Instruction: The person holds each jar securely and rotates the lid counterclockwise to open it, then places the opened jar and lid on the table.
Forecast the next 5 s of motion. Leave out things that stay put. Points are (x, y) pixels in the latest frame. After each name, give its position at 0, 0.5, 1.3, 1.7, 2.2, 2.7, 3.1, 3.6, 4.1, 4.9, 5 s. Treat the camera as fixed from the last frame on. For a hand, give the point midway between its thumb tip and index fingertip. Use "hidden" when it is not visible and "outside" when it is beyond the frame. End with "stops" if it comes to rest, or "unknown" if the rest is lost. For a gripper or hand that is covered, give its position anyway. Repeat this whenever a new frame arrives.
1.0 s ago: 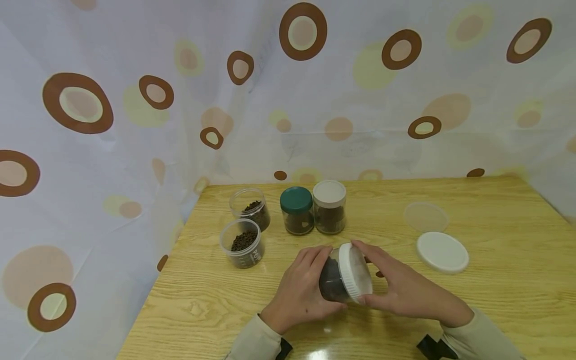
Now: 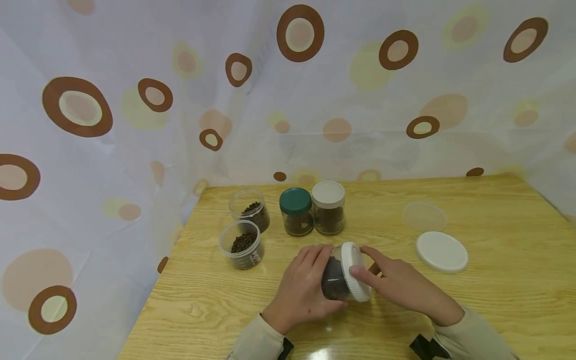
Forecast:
right hand: (357, 254) (356, 261) (364, 242) (356, 251) (352, 262) (352, 263) (360, 243) (357, 246) (350, 259) (351, 245) (355, 241)

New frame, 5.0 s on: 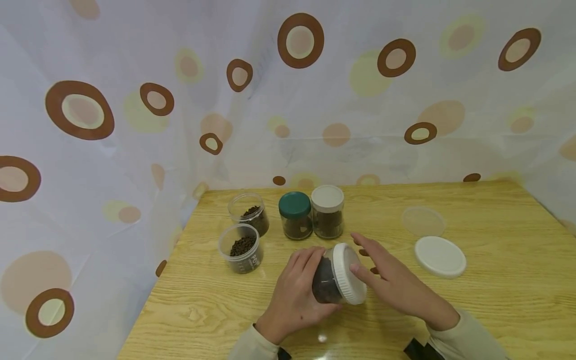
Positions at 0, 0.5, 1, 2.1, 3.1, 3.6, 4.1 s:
right hand: (354, 245) (351, 257) (345, 267) (349, 254) (343, 264) (350, 255) (344, 260)

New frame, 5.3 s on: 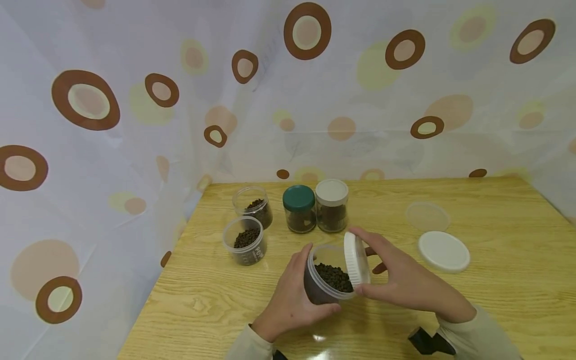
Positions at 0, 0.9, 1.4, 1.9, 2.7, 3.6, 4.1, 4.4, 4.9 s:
clear plastic jar of dark pellets: (329, 274) (290, 279) (249, 280) (235, 279) stops
white ribbed screw lid: (356, 262) (365, 261) (379, 267) (389, 275) (427, 287) (454, 295) (462, 293) stops
left hand: (332, 267) (293, 270) (254, 271) (238, 275) (265, 262) (286, 257) (290, 257) (298, 248) (314, 227)
right hand: (354, 253) (364, 251) (374, 258) (382, 265) (422, 282) (446, 291) (426, 273) (388, 274) (368, 278)

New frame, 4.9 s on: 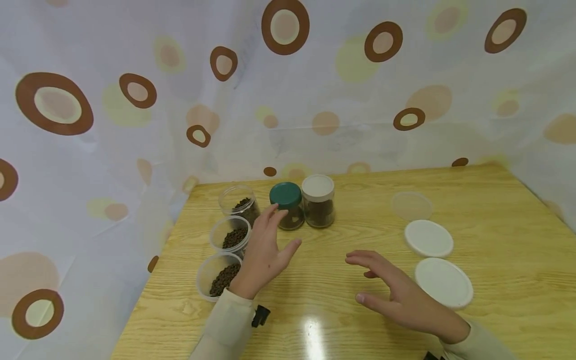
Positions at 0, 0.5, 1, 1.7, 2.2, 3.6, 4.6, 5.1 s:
glass jar of dark pellets: (319, 210) (319, 210) (321, 209) (322, 209) (325, 211) (318, 232) (340, 261) (339, 256)
beige screw lid: (318, 188) (318, 188) (320, 187) (321, 187) (328, 191) (325, 218) (352, 249) (361, 247)
left hand: (300, 223) (320, 194) (328, 187) (329, 188) (333, 189) (334, 218) (356, 246) (347, 251)
right hand: (355, 271) (353, 272) (355, 268) (356, 262) (362, 260) (363, 250) (346, 242) (359, 238)

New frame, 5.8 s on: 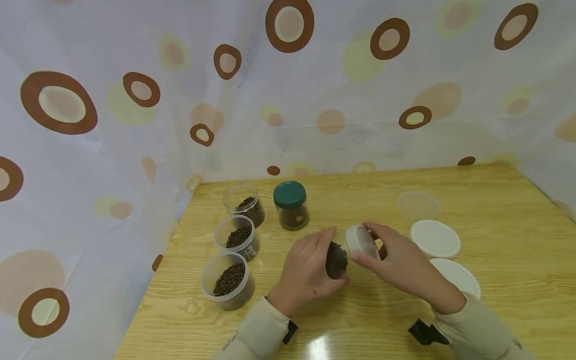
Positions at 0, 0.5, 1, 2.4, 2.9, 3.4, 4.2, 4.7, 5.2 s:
glass jar of dark pellets: (341, 254) (341, 261) (339, 259) (337, 262) stops
beige screw lid: (363, 246) (362, 252) (360, 251) (358, 255) stops
right hand: (360, 235) (354, 245) (354, 242) (357, 249) (354, 248) (362, 232) (351, 247) (355, 245) (366, 231)

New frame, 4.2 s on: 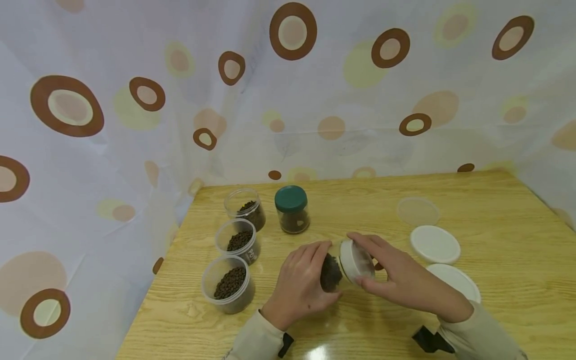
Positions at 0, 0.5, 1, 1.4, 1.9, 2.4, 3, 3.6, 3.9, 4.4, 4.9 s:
right hand: (352, 251) (356, 250) (367, 236) (361, 247) (355, 255) (356, 255) (365, 245) (356, 256) (355, 256) (356, 253) (358, 248)

